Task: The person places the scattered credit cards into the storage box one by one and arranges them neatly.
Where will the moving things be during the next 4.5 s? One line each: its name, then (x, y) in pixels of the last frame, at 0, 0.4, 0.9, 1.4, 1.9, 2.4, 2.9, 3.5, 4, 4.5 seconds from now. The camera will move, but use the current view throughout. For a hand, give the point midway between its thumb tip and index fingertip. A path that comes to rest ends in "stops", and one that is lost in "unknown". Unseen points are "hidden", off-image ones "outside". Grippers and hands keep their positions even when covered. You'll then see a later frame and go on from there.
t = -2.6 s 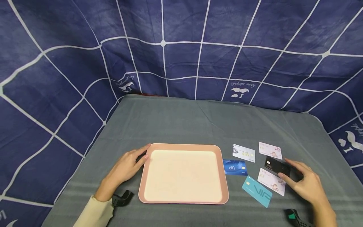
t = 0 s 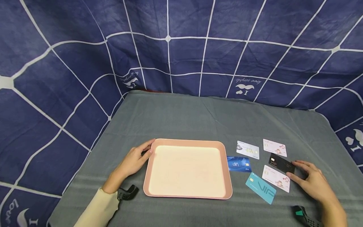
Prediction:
black VIP card: (282, 165) (283, 164) (282, 165) (282, 166) (281, 167) (282, 162) (267, 160) (258, 159) (250, 154) (241, 152)
right hand: (292, 171) (292, 172) (292, 173) (292, 174) (292, 175) (291, 172) (277, 171) (268, 170) (260, 163) (250, 160)

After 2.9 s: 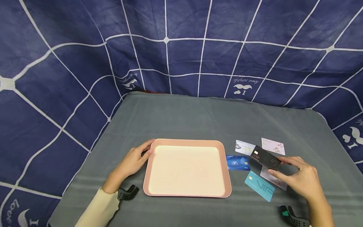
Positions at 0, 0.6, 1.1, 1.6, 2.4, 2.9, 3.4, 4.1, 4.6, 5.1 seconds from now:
black VIP card: (265, 158) (257, 158) (249, 152) (239, 150) (229, 146) (219, 147) (211, 147) (205, 145) (199, 145) (192, 143)
right hand: (275, 169) (266, 168) (258, 161) (248, 158) (237, 154) (226, 154) (218, 153) (211, 151) (205, 150) (198, 149)

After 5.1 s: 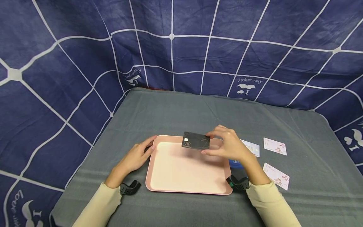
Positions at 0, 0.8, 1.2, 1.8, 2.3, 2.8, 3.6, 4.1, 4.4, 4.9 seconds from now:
black VIP card: (196, 141) (183, 144) (178, 144) (174, 145) (172, 147) (170, 150) stops
right hand: (202, 147) (189, 148) (184, 149) (179, 150) (177, 151) (173, 152) (175, 155) (175, 153) (177, 155) (177, 156)

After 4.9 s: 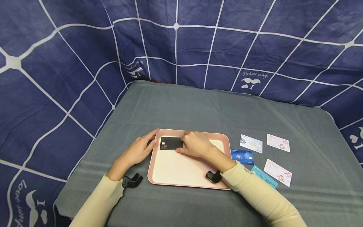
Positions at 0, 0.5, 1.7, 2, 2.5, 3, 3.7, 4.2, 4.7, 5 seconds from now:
right hand: (179, 151) (181, 148) (202, 134) (208, 133) (220, 132) (230, 132) (250, 127) (254, 138) (258, 145) (260, 145)

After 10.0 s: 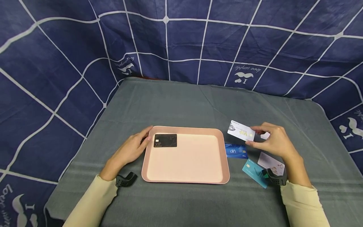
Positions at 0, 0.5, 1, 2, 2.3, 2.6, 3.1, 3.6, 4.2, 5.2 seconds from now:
white card with gold VIP lettering: (241, 132) (234, 133) (227, 131) (216, 132) (214, 132) (212, 132) (206, 131) (201, 135) (196, 138) (192, 140)
right hand: (249, 138) (242, 138) (235, 138) (224, 137) (221, 137) (219, 136) (214, 134) (207, 138) (201, 140) (197, 145)

